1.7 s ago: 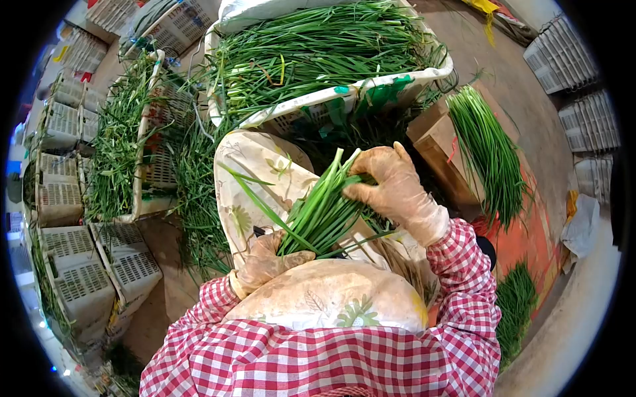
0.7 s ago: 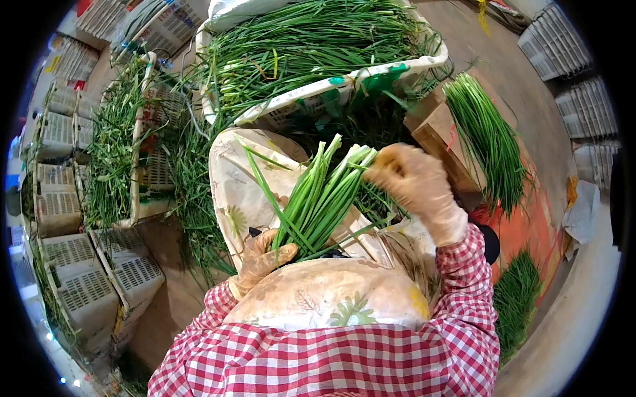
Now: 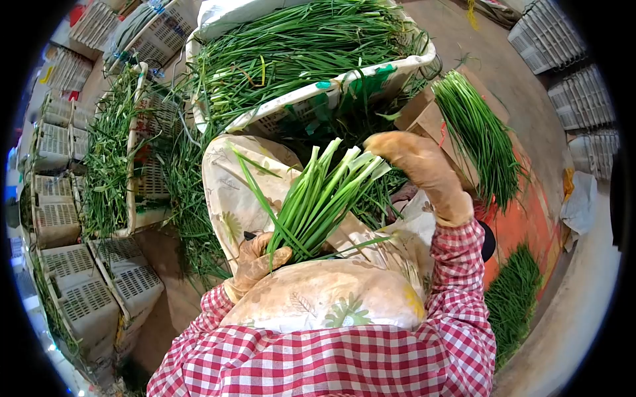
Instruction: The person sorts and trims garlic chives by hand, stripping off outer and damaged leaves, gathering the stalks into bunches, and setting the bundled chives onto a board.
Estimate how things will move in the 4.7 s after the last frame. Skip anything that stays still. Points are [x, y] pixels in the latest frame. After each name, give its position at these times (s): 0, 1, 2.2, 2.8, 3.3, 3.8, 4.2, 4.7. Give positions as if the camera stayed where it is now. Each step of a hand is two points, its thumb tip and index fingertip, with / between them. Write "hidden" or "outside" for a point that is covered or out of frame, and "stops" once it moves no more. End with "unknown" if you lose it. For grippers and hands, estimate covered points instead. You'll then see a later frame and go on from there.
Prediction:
bunch of garlic chives: [314, 206] [300, 206] [309, 211] [305, 211] [294, 206] [301, 212] [298, 215] [276, 199]
left hand: [288, 249]/[294, 239] [270, 243]/[273, 241] [276, 247]/[275, 239] [264, 242]/[274, 230] [253, 229]/[268, 223] [259, 232]/[271, 227] [251, 228]/[277, 224] [237, 222]/[273, 213]
right hand: [385, 150]/[376, 145] [353, 163]/[347, 167] [383, 112]/[394, 86] [352, 126]/[348, 138] [390, 115]/[375, 115] [321, 150]/[320, 154] [332, 121]/[345, 129] [312, 207]/[322, 206]

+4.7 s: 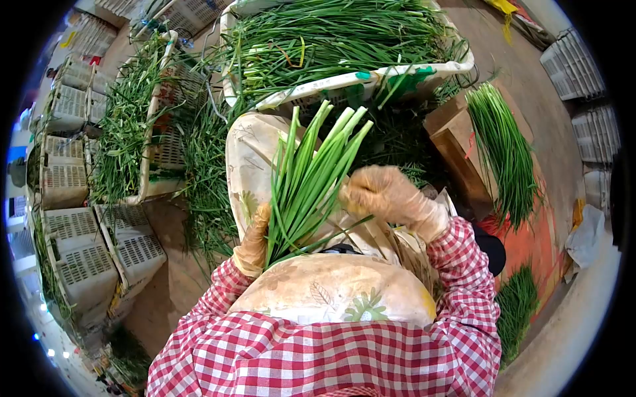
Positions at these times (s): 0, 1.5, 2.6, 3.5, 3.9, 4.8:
bunch of garlic chives: [306, 184] [411, 183] [594, 166] [522, 153] [523, 152] [512, 173]
left hand: [263, 202]/[300, 197] [408, 140]/[394, 41] unknown
right hand: [346, 197]/[353, 198] [410, 114]/[395, 117] [562, 148]/[601, 127] [516, 156]/[525, 154] [517, 156]/[526, 154] [508, 184]/[517, 182]

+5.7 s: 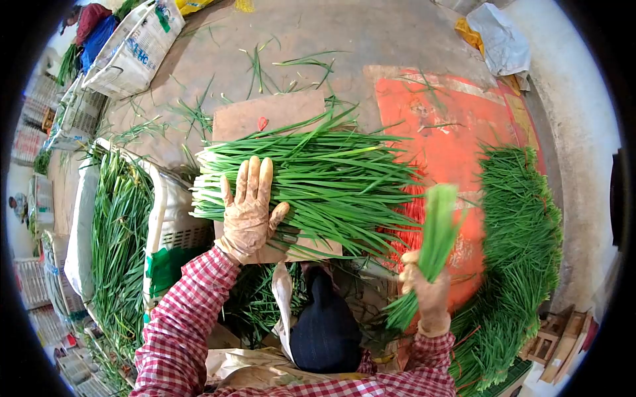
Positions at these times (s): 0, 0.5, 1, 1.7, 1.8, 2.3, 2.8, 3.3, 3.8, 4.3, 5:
bunch of garlic chives: [432, 253] [426, 218] [415, 225] [395, 225] [397, 213] [381, 240] [386, 244] [376, 235] [372, 235] stops
yellow-tipped chive leaf: hidden hidden hidden [298, 166] [286, 117] hidden hidden hidden hidden hidden hidden
right hand: [403, 268]/[405, 257] [401, 225]/[403, 213] [391, 237]/[395, 226] [380, 237]/[385, 228] [384, 227]/[392, 219] [382, 256]/[394, 250] [386, 261]/[394, 249] [364, 247]/[364, 248] [357, 248]/[360, 248] stops

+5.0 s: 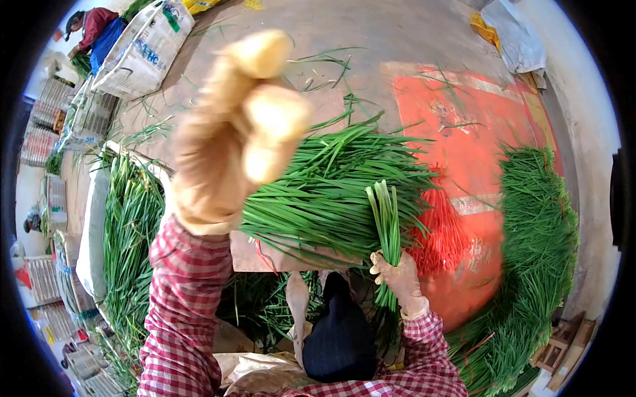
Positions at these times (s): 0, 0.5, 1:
bunch of garlic chives: [390, 243] [459, 271] [431, 212]
left hand: [216, 54]/[253, 45] [230, 310]/[238, 315] [291, 169]/[289, 170]
right hand: [374, 257]/[376, 256] [442, 267]/[441, 265] [413, 224]/[418, 218]

